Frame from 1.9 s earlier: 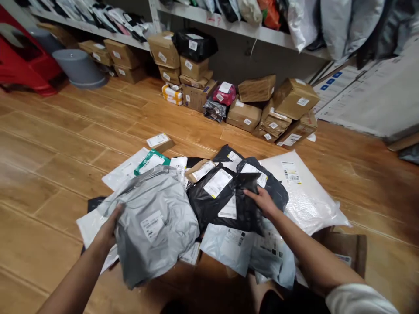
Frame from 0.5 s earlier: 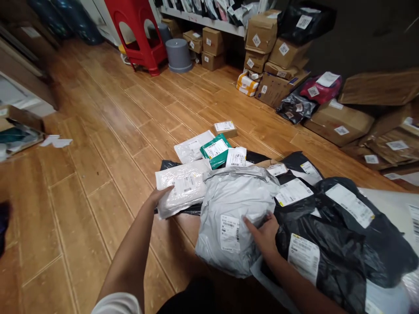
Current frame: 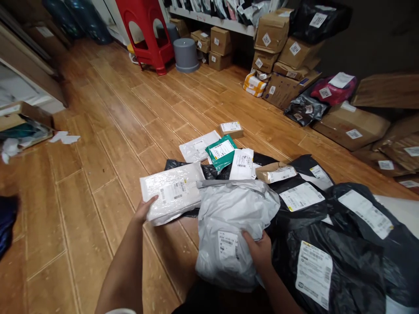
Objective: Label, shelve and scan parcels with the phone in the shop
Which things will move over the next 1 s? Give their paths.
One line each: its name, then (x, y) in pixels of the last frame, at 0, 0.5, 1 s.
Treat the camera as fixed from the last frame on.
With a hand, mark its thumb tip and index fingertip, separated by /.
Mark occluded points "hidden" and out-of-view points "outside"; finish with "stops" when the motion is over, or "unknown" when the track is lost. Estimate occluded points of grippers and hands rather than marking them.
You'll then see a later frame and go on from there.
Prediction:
gray plastic mailer bag: (234, 231) (226, 238) (218, 245)
white padded mailers: (173, 192) (141, 230) (188, 190)
left hand: (160, 197)/(159, 192) (132, 243)/(131, 235) (169, 188)/(166, 186)

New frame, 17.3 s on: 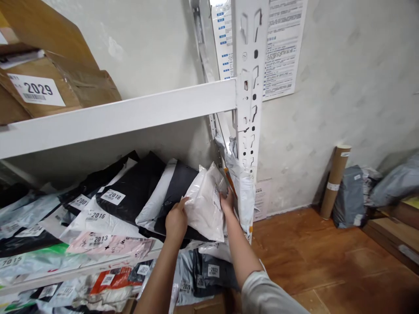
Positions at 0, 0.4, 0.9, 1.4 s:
left hand: (182, 207)/(187, 198) (200, 194)/(192, 189) (186, 188)/(187, 181) (186, 191)/(189, 181)

